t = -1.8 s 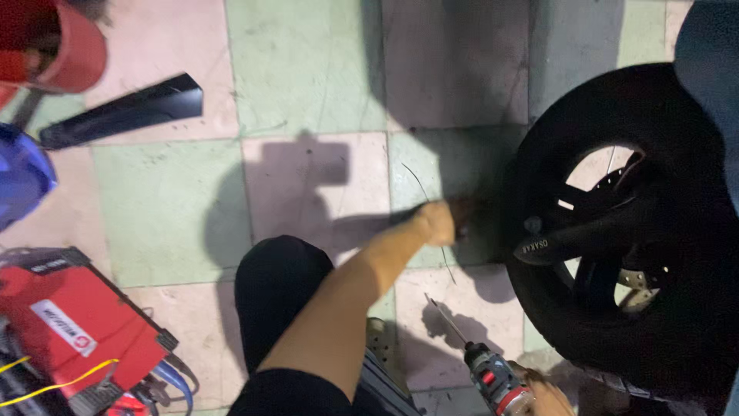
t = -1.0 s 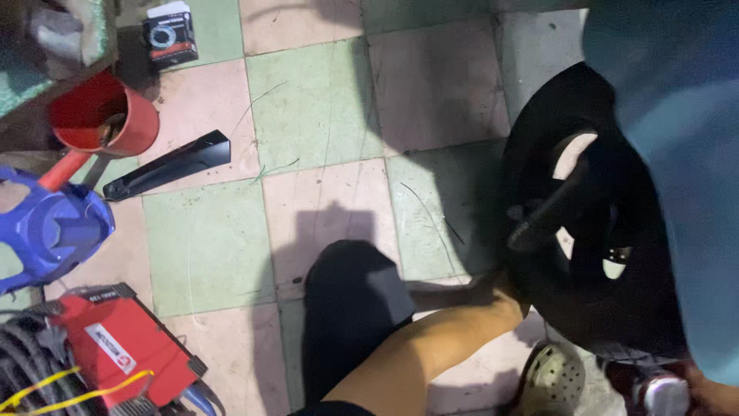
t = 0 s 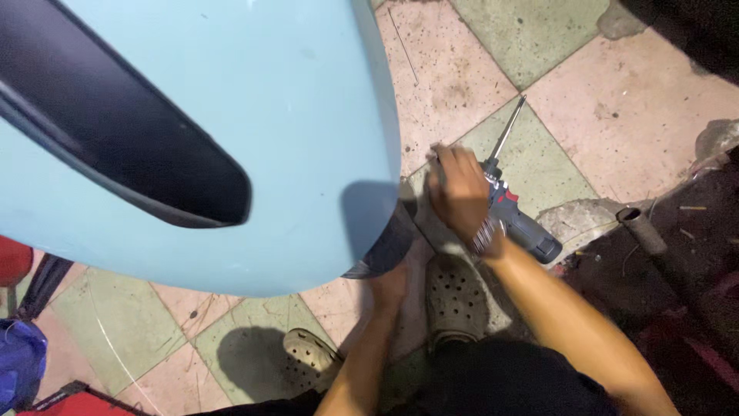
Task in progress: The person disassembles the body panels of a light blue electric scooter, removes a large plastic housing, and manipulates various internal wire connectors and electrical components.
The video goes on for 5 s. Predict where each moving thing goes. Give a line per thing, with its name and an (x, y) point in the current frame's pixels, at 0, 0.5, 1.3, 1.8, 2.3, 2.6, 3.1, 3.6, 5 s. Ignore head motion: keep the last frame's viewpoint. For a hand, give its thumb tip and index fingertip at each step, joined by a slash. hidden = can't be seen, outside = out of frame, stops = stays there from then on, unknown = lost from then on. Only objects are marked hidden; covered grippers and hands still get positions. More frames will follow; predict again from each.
grey and red cordless drill: (508, 210) (508, 210) (510, 165) hidden hidden hidden outside (68, 327) hidden
left hand: (414, 241)/(413, 233) (418, 226)/(418, 221) (341, 229)/(345, 228) unknown
right hand: (433, 175)/(432, 159) (433, 208)/(435, 183) (470, 194)/(481, 164) unknown

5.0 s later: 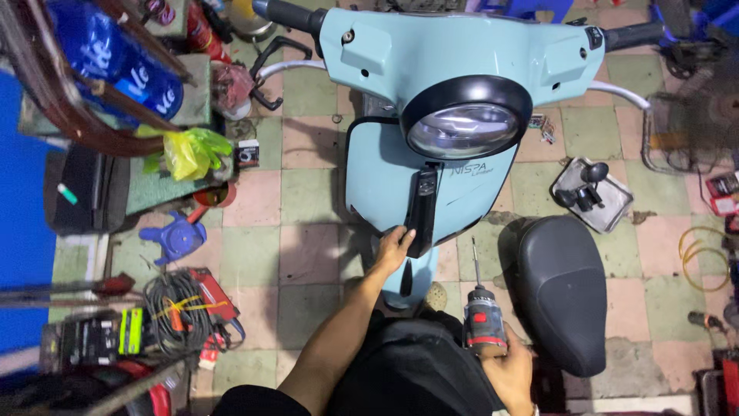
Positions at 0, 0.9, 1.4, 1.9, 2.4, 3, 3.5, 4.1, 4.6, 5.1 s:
grey and red cordless drill: (484, 322) (542, 301) (540, 304) (533, 317) (530, 299) (518, 305) (499, 335) (481, 336) (482, 331) (443, 270)
left hand: (414, 232)/(406, 228) (434, 230)/(407, 225) (431, 224)/(407, 230) (411, 240)/(400, 244) (408, 236)/(396, 247) (412, 246)/(402, 252) (403, 274)/(406, 271) (418, 234)/(426, 230) (422, 222)/(431, 229) (426, 186)/(437, 186)
right hand: (492, 344)/(494, 324) (561, 323)/(550, 302) (556, 319)/(542, 301) (552, 334)/(541, 308) (550, 321)/(535, 294) (533, 333)/(528, 325) (501, 360)/(509, 363) (462, 365)/(467, 340) (455, 351)/(462, 334) (444, 295)/(452, 266)

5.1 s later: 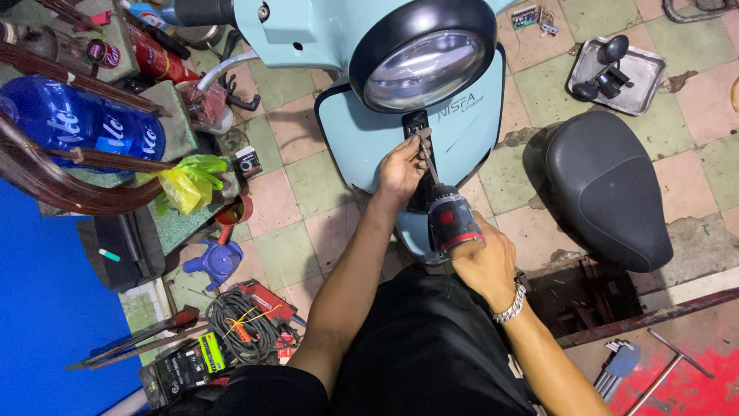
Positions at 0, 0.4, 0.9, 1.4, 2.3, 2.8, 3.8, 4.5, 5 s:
grey and red cordless drill: (453, 223) (447, 210) (444, 212) (549, 201) (543, 95) (476, 119) (678, 78) (622, 144) (591, 147)
small black emblem cap: hidden hidden hidden hidden hidden hidden (602, 97) (550, 186) (528, 200)
left hand: (415, 138)/(426, 132) (413, 133)/(429, 134) (411, 134)/(423, 136) (502, 159)/(508, 171) (469, 127)/(470, 131) (356, 126)/(342, 120) (594, 103)/(586, 97) (551, 201)/(534, 170) (537, 215)/(525, 191)
right hand: (461, 249)/(461, 216) (449, 232)/(463, 217) (464, 233)/(469, 197) (562, 231)/(568, 200) (558, 107)/(558, 95) (487, 131)/(487, 113) (625, 112)/(630, 99) (569, 188)/(572, 166) (542, 196)/(544, 172)

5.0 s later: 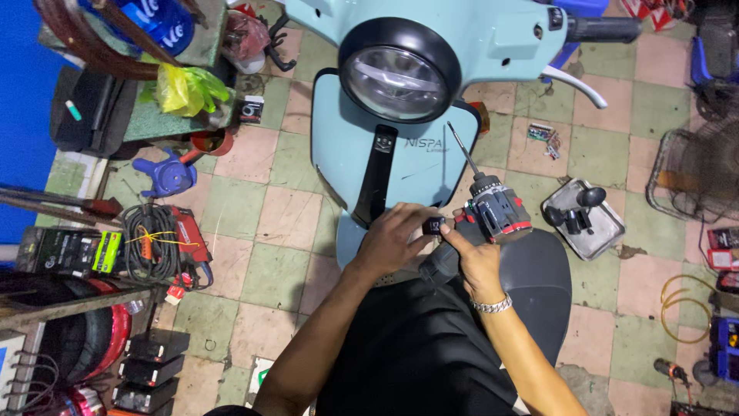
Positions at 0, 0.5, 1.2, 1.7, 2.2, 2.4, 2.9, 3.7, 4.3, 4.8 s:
grey and red cordless drill: (495, 211) (489, 210) (498, 212) (505, 219) (510, 204) (514, 211) (513, 214) (467, 202) (463, 210) (502, 214)
small black emblem cap: (433, 225) (374, 157) (377, 152) (385, 146) hidden hidden hidden (369, 154) (360, 161) hidden
left hand: (432, 239)/(432, 214) (389, 153)/(375, 142) (391, 147)/(376, 139) (392, 149)/(381, 142) (393, 148)/(383, 151) (397, 149)/(387, 148) (389, 150)/(373, 151) (389, 150)/(377, 142) (379, 156)/(371, 154) (371, 162)/(371, 161)
right hand: (445, 229)/(457, 215) (442, 229)/(456, 215) (451, 232)/(463, 219) (458, 236)/(468, 225) (476, 231)/(482, 216) (487, 238)/(490, 223) (492, 246)/(494, 230) (454, 224)/(450, 212) (450, 228)/(448, 222) (482, 231)/(481, 225)

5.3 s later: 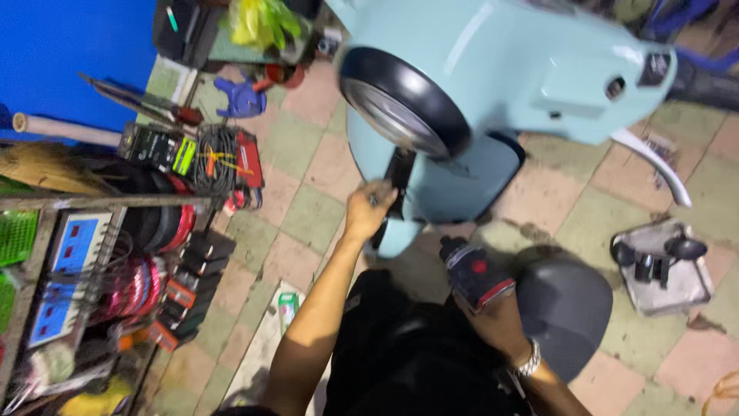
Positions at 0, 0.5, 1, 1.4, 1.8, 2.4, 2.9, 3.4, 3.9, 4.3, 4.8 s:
grey and red cordless drill: (475, 274) (329, 201) (316, 119) (334, 43) (325, 46) (358, 26) outside (432, 47) (442, 89) (452, 81) (452, 81)
small black emblem cap: hidden hidden hidden hidden hidden hidden outside outside outside (447, 17) outside
left hand: (392, 188)/(384, 180) (259, 186)/(262, 184) outside (250, 38)/(268, 55) (257, 43)/(265, 60) outside outside (456, 23)/(463, 25) (475, 60)/(485, 66) (445, 21)/(447, 22) outside
right hand: (453, 293)/(458, 272) (315, 222)/(321, 229) (305, 139)/(307, 142) (317, 54)/(323, 68) (296, 28)/(292, 40) (335, 0)/(327, 11) outside (416, 48)/(427, 61) (429, 88)/(443, 102) (437, 46)/(456, 65) outside

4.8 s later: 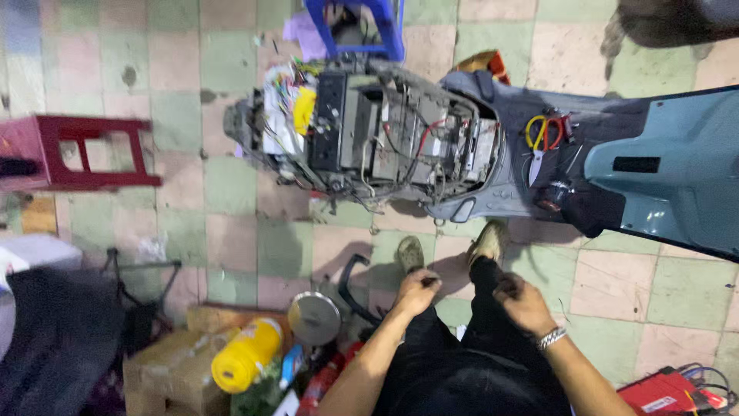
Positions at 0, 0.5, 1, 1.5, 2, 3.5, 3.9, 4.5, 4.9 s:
small black emblem cap: (428, 281) (538, 325) (698, 388) outside hidden hidden hidden hidden hidden
left hand: (439, 281)/(435, 275) (476, 280)/(474, 273) (695, 393)/(690, 378) outside outside outside unknown
right hand: (496, 293)/(501, 278) (516, 333)/(526, 314) (687, 399)/(693, 385) outside outside outside unknown

